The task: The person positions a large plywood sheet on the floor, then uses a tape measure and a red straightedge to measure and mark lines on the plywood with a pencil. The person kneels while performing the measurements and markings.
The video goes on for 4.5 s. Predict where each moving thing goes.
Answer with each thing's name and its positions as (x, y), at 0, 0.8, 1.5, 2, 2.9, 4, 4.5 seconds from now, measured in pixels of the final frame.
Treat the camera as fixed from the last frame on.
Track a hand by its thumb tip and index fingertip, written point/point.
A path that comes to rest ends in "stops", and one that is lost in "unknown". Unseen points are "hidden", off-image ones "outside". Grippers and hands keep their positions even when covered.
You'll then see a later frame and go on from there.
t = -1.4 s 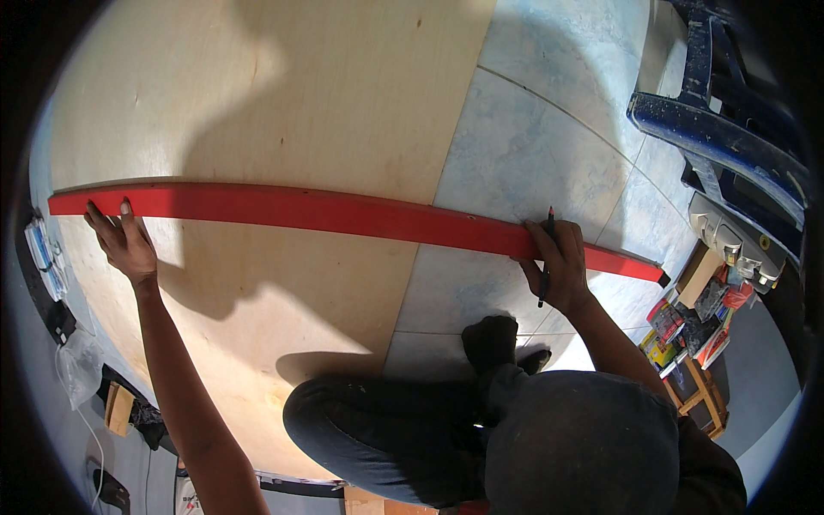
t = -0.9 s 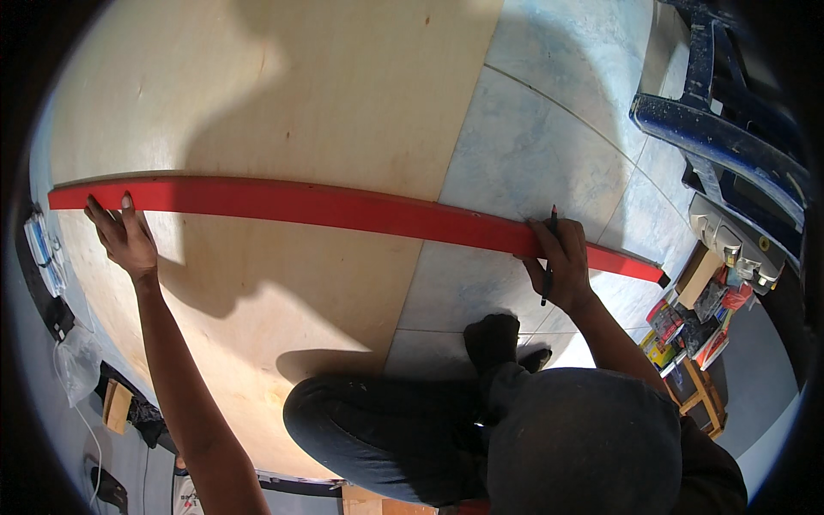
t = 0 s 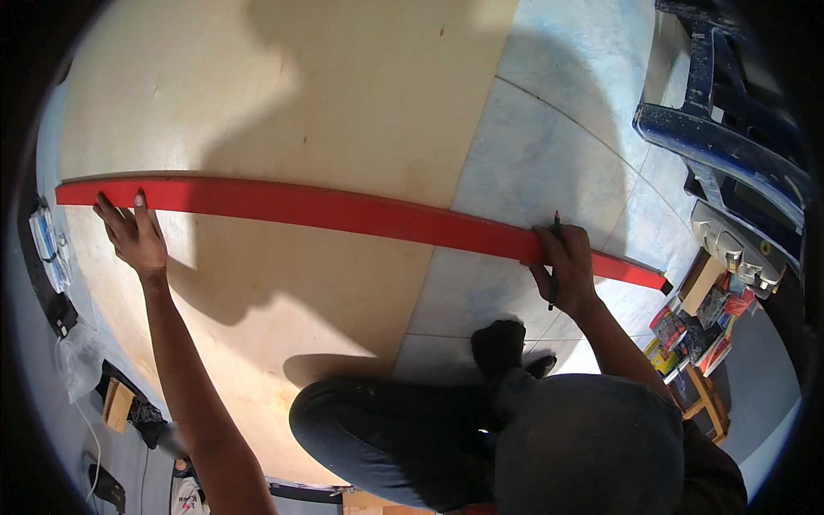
long red straightedge: (373, 215) (349, 208) (349, 210) (356, 211) (367, 215) (364, 216) (348, 208)
left hand: (143, 191)/(100, 194) (181, 190)/(104, 199) (181, 196)/(104, 199) (180, 196)/(102, 199) (170, 195)/(100, 200) (157, 204)/(99, 205) (182, 192)/(103, 200)

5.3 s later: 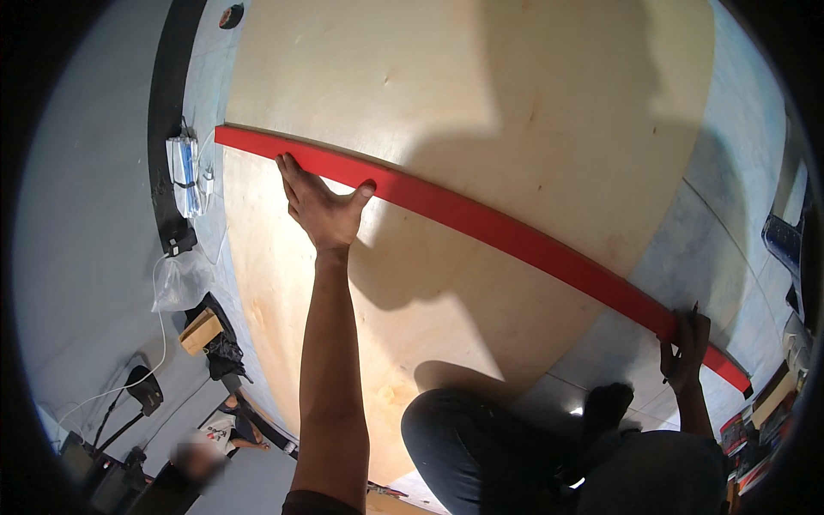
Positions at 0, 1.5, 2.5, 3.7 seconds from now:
long red straightedge: (547, 255) (557, 265) (536, 249) (504, 217)
black pencil: (682, 342) (677, 343) (675, 331) (704, 304)
left hand: (381, 182)/(283, 157) (354, 180)/(292, 156) (380, 191)/(287, 150) (393, 193)/(305, 147)
right hand: (667, 338)/(680, 311) (658, 339)/(674, 311) (663, 323)/(674, 310) (691, 326)/(699, 310)

